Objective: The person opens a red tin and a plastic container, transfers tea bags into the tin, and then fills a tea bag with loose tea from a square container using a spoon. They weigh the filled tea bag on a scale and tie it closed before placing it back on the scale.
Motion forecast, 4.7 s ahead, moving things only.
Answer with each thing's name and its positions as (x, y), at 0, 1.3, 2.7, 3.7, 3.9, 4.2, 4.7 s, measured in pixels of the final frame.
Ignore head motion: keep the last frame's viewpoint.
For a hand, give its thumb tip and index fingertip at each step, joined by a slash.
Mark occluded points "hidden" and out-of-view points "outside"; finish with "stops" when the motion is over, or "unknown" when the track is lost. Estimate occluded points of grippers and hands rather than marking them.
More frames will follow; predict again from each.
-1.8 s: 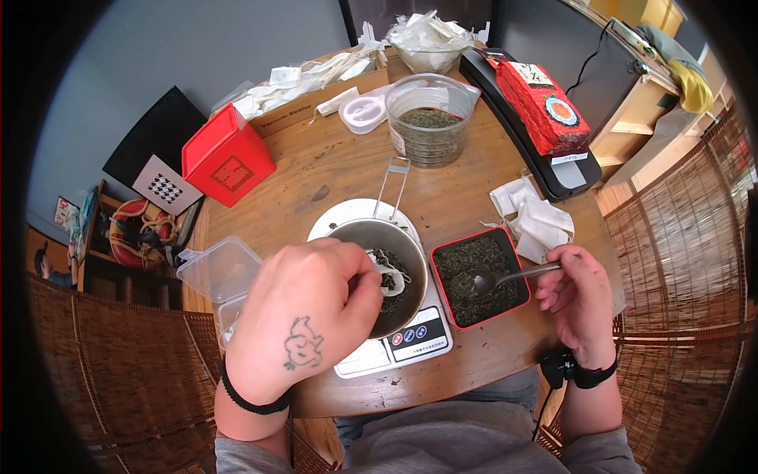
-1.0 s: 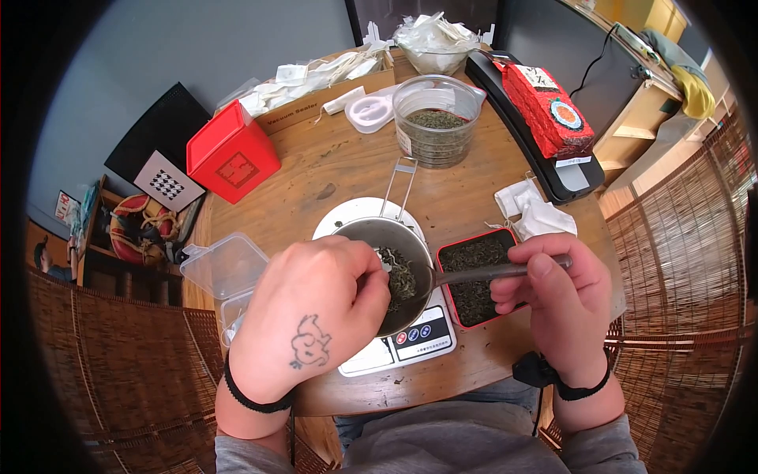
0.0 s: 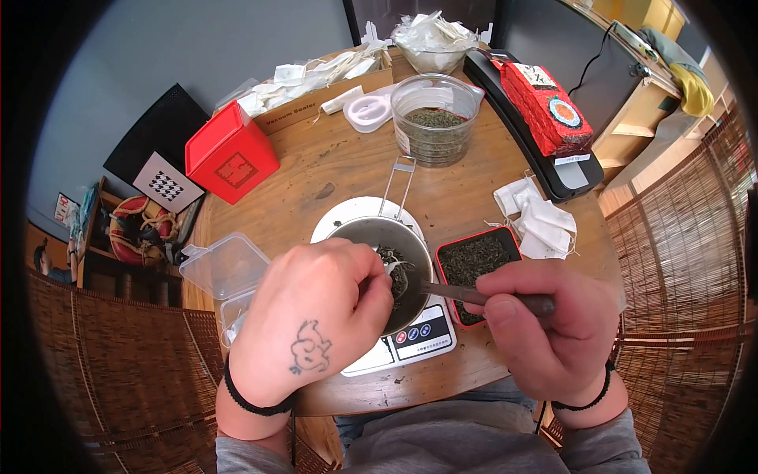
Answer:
metal spoon: (459, 293) (455, 302) (513, 282) (463, 283) (464, 283) (522, 273) (530, 281)
left hand: (379, 284)/(368, 283) (374, 281)/(365, 282) (375, 280)/(364, 280) (377, 282)/(366, 282) (377, 282)/(366, 282) (365, 271)/(359, 272) (364, 274)/(355, 276)
right hand: (478, 306)/(484, 287) (495, 315)/(490, 295) (595, 253)/(570, 254) (495, 279)/(490, 268) (502, 282)/(497, 271) (591, 253)/(562, 249) (573, 270)/(558, 269)

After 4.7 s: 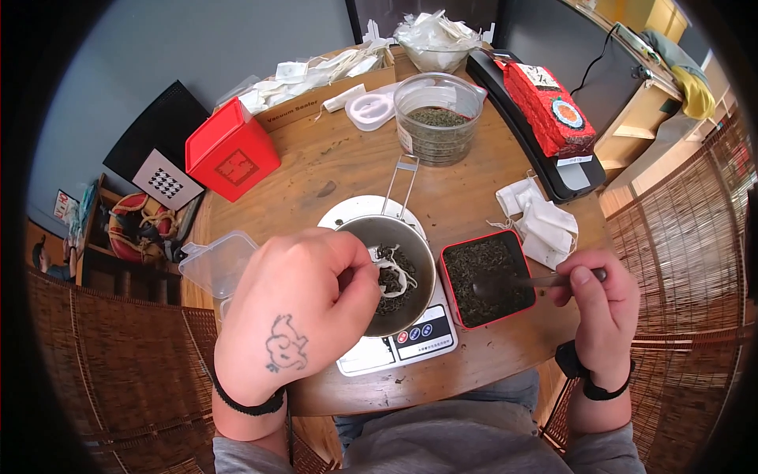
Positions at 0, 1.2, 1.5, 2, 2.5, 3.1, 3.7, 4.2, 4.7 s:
metal spoon: (533, 282) (527, 277) (491, 281) (465, 293) (472, 295) (475, 296) (478, 303) stops
left hand: (367, 273)/(358, 275) (376, 280)/(365, 279) (379, 281)/(369, 282) (381, 286)/(371, 284) (376, 282)/(365, 281) stops
right hand: (575, 271)/(561, 270) (598, 250)/(576, 252) (564, 256)/(537, 254) (483, 307)/(488, 288) (504, 301)/(502, 284) (510, 302)/(505, 288) (515, 318)/(513, 293) (525, 319)/(516, 299) (537, 318)/(527, 296)

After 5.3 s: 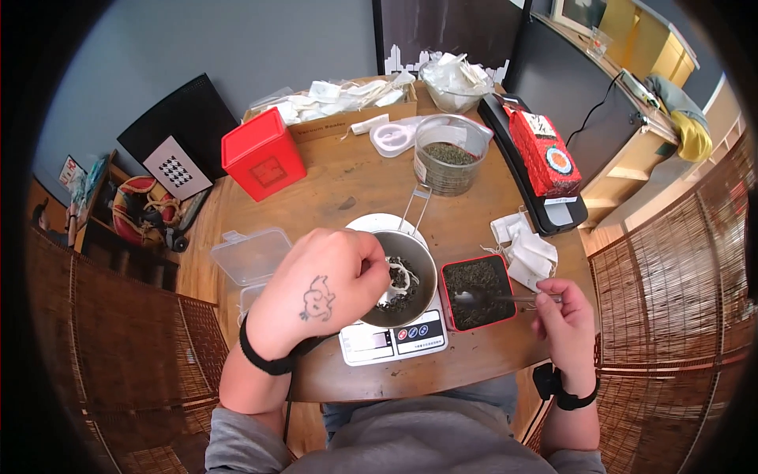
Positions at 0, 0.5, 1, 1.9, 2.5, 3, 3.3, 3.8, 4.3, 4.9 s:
metal spoon: (507, 299) (477, 302) hidden hidden hidden hidden hidden hidden hidden (498, 307)
white drawstring tea bag: (396, 280) (402, 280) (389, 278) (398, 292) (410, 299) (410, 296) (416, 300) (418, 298) (417, 303) (399, 298)
left hand: (379, 268)/(373, 270) (381, 268)/(378, 271) (373, 286)/(369, 286) (370, 285)/(382, 274) (392, 286)/(394, 283) (389, 290)/(415, 262) (399, 291)/(408, 284) (398, 282)/(422, 256) (402, 290)/(408, 285) (361, 257)/(362, 254)
right hand: (544, 297)/(540, 288) (488, 322)/(491, 293) (410, 301)/(415, 290) (420, 293)/(422, 291) (432, 306)/(435, 303) (428, 309)/(433, 303) (434, 310)/(440, 304) (449, 308)/(450, 298) (440, 303)/(440, 299) (448, 341)/(455, 340)

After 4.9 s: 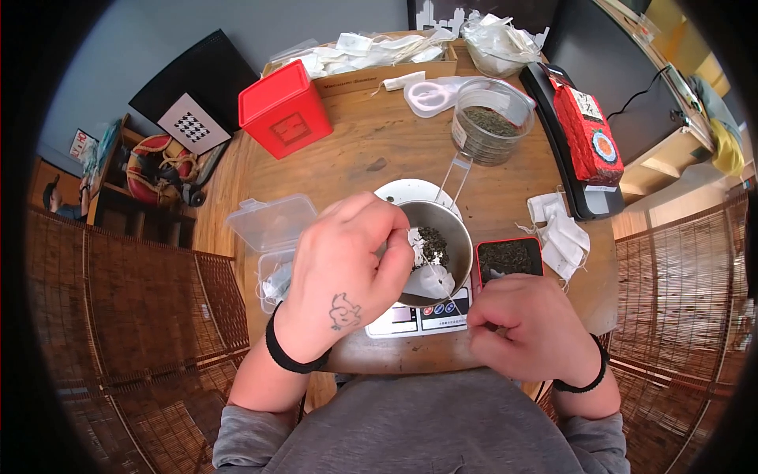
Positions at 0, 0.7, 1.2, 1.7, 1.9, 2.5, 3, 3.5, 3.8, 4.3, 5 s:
white drawstring tea bag: (432, 281) (422, 297) (428, 270) (435, 273) (435, 273) (435, 273) (435, 273) (427, 257) (423, 258) hidden hidden
left hand: (396, 236)/(397, 233) (383, 254)/(386, 249) (375, 243)/(378, 237) (362, 288)/(374, 266) (342, 294)/(353, 278) (373, 293)/(379, 281) (413, 302)/(415, 278) (455, 301)/(452, 286) (452, 295)/(449, 291) (435, 285)/(451, 275) (434, 286)/(442, 276)
right hand: (480, 333)/(486, 332) (468, 356)/(474, 354) (469, 322)/(476, 321) (454, 355)/(435, 317) (457, 353)/(434, 313) (463, 345)/(453, 313) (454, 345)/(432, 314) (507, 375)/(501, 355) (532, 368)/(531, 351) (538, 372)/(539, 356) (527, 375)/(527, 359)

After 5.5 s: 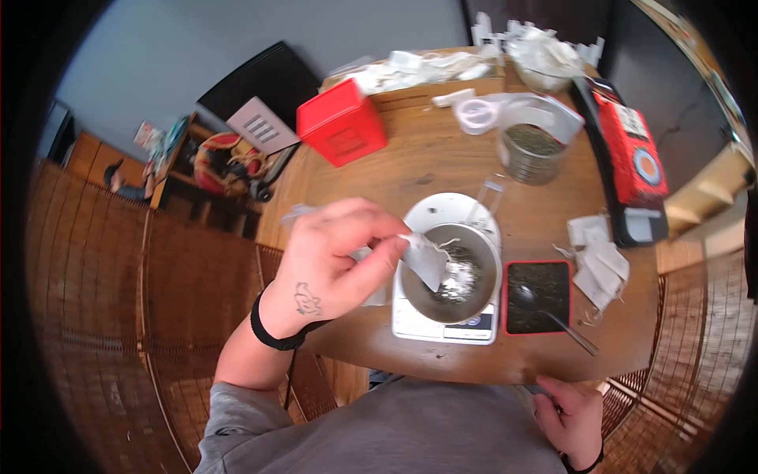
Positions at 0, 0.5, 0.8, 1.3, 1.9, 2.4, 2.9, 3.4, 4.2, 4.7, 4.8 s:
white drawstring tea bag: (425, 261) (311, 273) (349, 280) stops
white drawstring tea bag: (609, 263) (609, 263) (609, 263) (609, 263) (604, 257) (606, 278) (477, 317) (459, 369) (445, 359) (442, 352) (443, 349)
left hand: (392, 251)/(399, 245) (285, 272)/(282, 268) (306, 282)/(303, 276) (400, 293)/(397, 288) (398, 305)/(396, 303) (426, 316)/(430, 309) (467, 367)/(461, 342) (435, 389)/(436, 381) (421, 371)/(423, 368) (421, 365)/(419, 362) (422, 362)/(419, 360)
right hand: (540, 400)/(543, 384) (515, 389)/(512, 372) (521, 396)/(522, 379) (619, 355)/(622, 346) (631, 281)/(627, 265) (612, 298)/(615, 301) (478, 342)/(479, 341) (448, 392)/(456, 388) (457, 379)/(469, 379) (467, 396)/(450, 379) (463, 389)/(448, 371)

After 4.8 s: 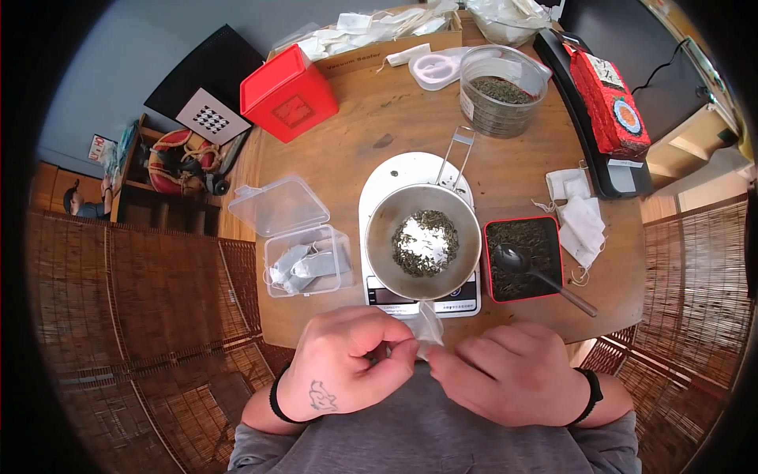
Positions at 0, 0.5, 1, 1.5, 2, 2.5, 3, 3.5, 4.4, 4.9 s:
metal spoon: (544, 278) (544, 278) (544, 278) (544, 278) (552, 276) (560, 276) (559, 269) (555, 264) (556, 284) (559, 265)
white drawstring tea bag: (428, 329) (433, 323) (416, 298) (412, 238) (416, 239) (417, 238) (426, 235) (432, 236) (429, 245) (427, 243)
left hand: (406, 349)/(402, 347) (418, 343)/(410, 340) (387, 301)/(377, 301) (404, 241)/(396, 243) (403, 247)/(397, 250) (398, 246)/(394, 251) (409, 237)/(406, 241) (413, 240)/(412, 245) (408, 249)/(408, 254) (413, 244)/(407, 246)
right hand: (457, 372)/(438, 356) (455, 358)/(452, 349) (519, 385)/(528, 373) (579, 354)/(595, 324) (574, 312)/(582, 276) (588, 281)/(582, 271) (606, 268)/(591, 261) (615, 264)/(596, 252) (565, 325)/(566, 306) (587, 272)/(576, 263)

